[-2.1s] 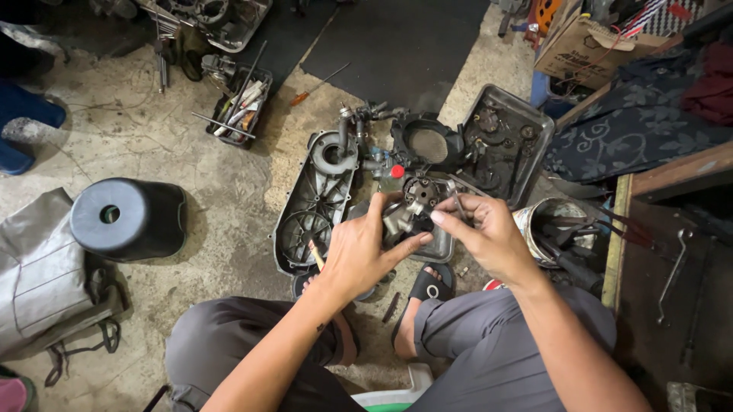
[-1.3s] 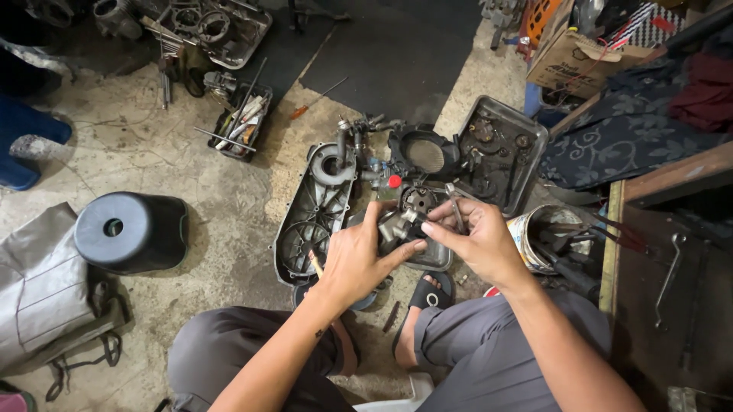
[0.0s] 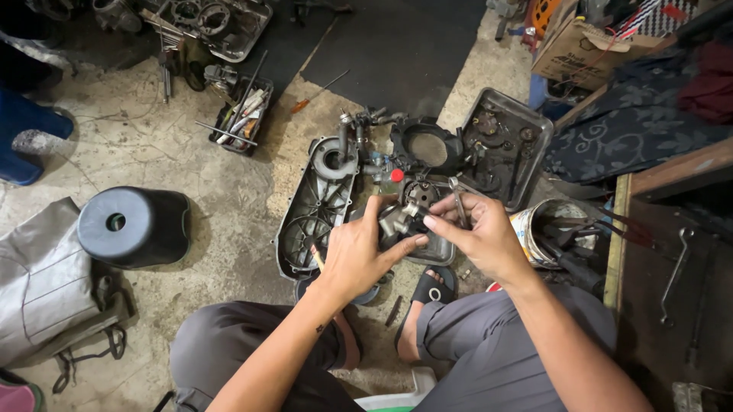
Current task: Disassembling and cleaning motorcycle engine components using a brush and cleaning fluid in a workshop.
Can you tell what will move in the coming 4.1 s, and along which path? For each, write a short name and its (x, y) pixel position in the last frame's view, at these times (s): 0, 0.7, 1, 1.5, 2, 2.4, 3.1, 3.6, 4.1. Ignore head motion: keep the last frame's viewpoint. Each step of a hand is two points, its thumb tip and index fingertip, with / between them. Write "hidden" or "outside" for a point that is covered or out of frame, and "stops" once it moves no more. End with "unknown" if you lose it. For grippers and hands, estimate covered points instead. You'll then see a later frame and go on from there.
metal intake manifold with throttle body: (400, 221) (400, 221) (399, 222) (399, 221) (399, 219) (399, 218) (395, 215) (385, 189) (385, 195)
small steel wrench: (459, 203) (456, 203) (454, 203) (460, 203) (458, 204) (461, 200) (451, 199) (443, 168) (436, 180)
left hand: (421, 243)/(394, 201) (422, 241)/(394, 199) (420, 242)/(393, 200) (422, 241)/(394, 199) (420, 240)/(393, 198) (420, 239)/(393, 197) (417, 234)/(388, 195) (413, 208)/(380, 172) (409, 214)/(377, 178)
right hand: (429, 224)/(431, 212) (430, 219)/(428, 213) (430, 221)/(428, 216) (428, 226)/(430, 213) (428, 218)/(428, 211) (426, 222)/(431, 210) (423, 210)/(422, 205) (414, 192)/(417, 181) (412, 192)/(410, 188)

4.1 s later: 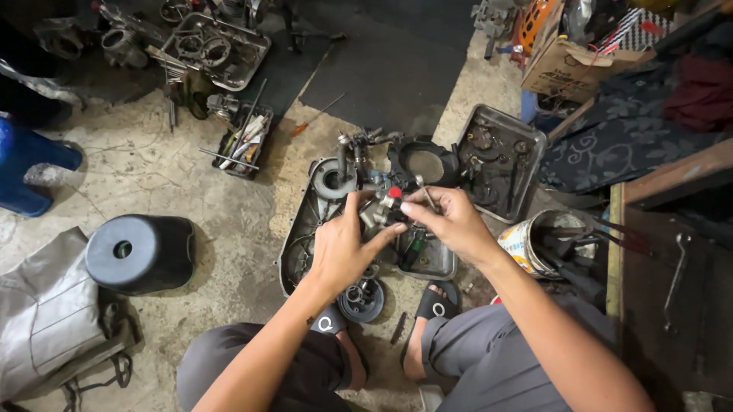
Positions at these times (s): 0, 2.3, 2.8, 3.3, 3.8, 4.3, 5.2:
metal intake manifold with throttle body: (380, 212) (434, 194) (430, 195) (386, 193) stops
small steel wrench: (428, 196) (470, 188) (463, 194) stops
right hand: (406, 209)/(405, 205) (450, 210)/(447, 200) stops

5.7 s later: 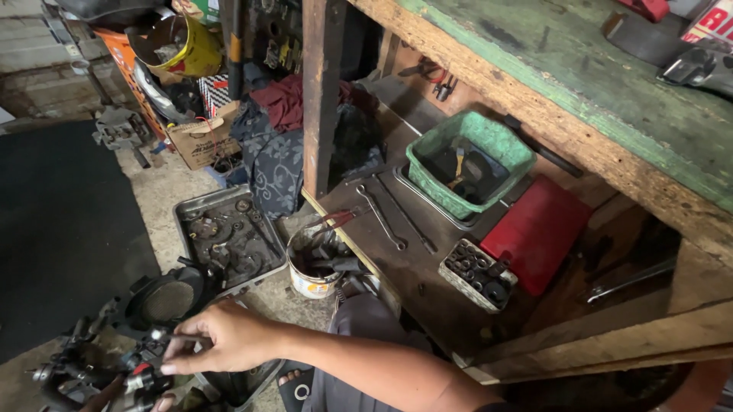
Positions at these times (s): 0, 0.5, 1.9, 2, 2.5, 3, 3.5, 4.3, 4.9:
metal intake manifold with throttle body: (144, 387) (138, 389) (133, 387) (132, 389) (130, 382) outside outside outside outside
small steel wrench: (183, 338) (179, 335) (176, 332) (175, 338) (180, 324) (200, 311) (184, 343) hidden hidden
left hand: (125, 371)/(163, 380) (119, 362)/(159, 381) (67, 353)/(118, 356) (63, 346)/(112, 349) (107, 356)/(139, 355) outside outside outside outside
right hand: (174, 370)/(175, 366) (170, 374)/(170, 366) (167, 375)/(163, 364) (165, 371)/(167, 368) (173, 365)/(168, 353) (175, 345)/(168, 333) (167, 377)/(160, 362) (263, 364)/(269, 360) (281, 356)/(288, 352)

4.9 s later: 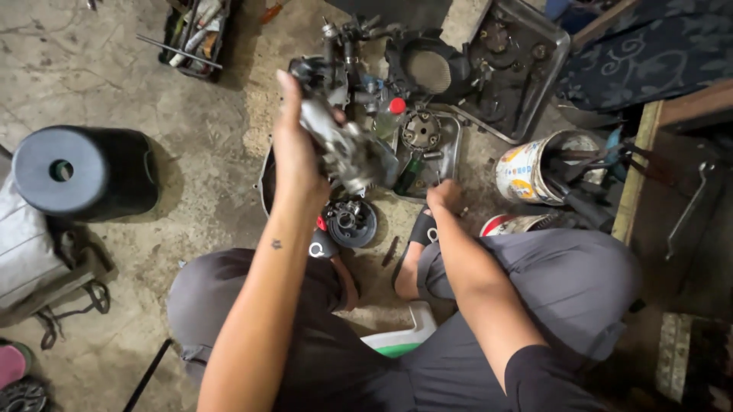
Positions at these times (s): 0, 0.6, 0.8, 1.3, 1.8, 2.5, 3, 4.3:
metal intake manifold with throttle body: (334, 137) (373, 149) (379, 151) (394, 167) (400, 173) (399, 171) (399, 175) (400, 177)
small steel wrench: hidden (430, 52) (432, 130) (427, 156) (429, 148) (442, 153) (437, 153) (446, 148)
left hand: (277, 80)/(324, 98) (354, 92)/(367, 110) (362, 101)/(362, 108) (383, 123)/(384, 116) (395, 128)/(403, 132) (400, 126)/(400, 130) (404, 125)/(404, 139) (408, 129)/(406, 144)
right hand: (436, 191)/(440, 194) (435, 65)/(419, 72) (421, 132)/(418, 135) (414, 144)/(406, 161) (425, 143)/(430, 160) (422, 144)/(425, 138) (423, 149)/(419, 135) (420, 143)/(420, 136)

